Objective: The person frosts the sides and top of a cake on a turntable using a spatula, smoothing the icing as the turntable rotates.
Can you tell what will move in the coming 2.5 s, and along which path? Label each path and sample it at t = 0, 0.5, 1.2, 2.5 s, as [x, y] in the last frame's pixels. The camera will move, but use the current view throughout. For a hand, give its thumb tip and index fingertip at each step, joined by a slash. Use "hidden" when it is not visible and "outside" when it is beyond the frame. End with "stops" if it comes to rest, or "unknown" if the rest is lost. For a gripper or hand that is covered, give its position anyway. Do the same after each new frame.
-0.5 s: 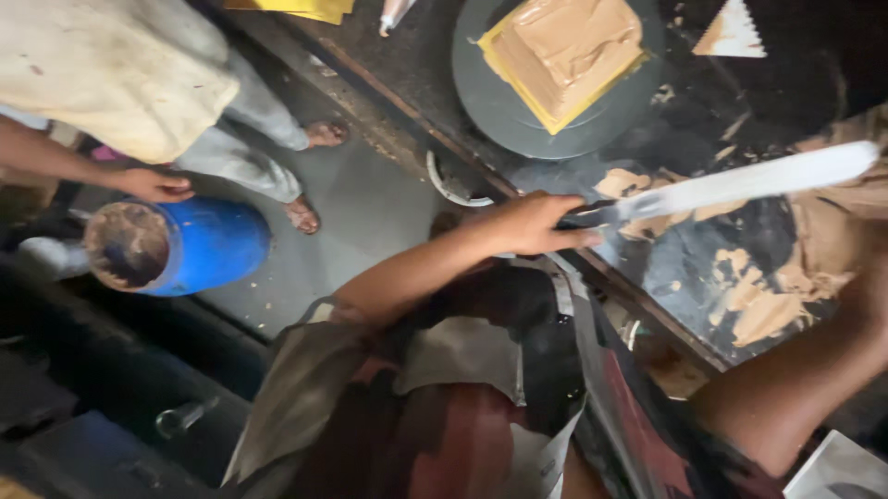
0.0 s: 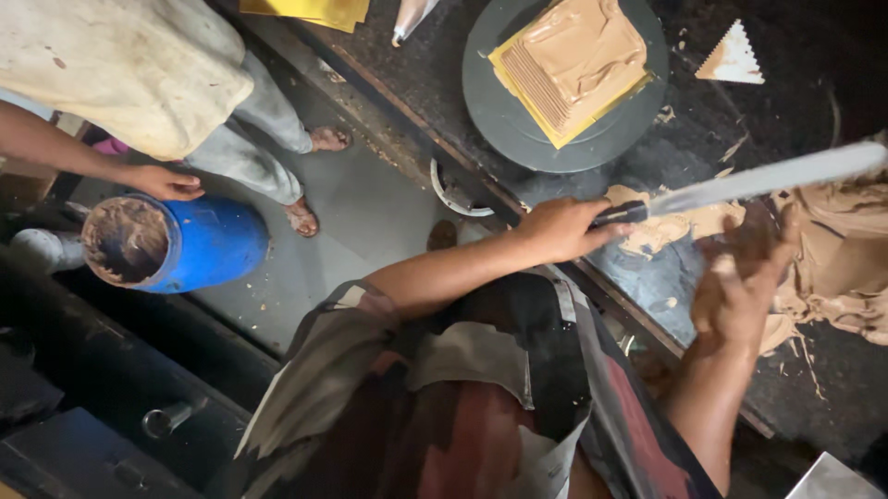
long metal icing spatula with black handle: [728, 187] [731, 168] [710, 208] [684, 180]
left hand: [629, 231]/[607, 211] [625, 223]/[614, 193] [641, 233]/[612, 266] [626, 220]/[599, 241]
right hand: [700, 257]/[781, 211] [756, 295]/[731, 204] [710, 270]/[735, 195] [726, 266]/[788, 222]

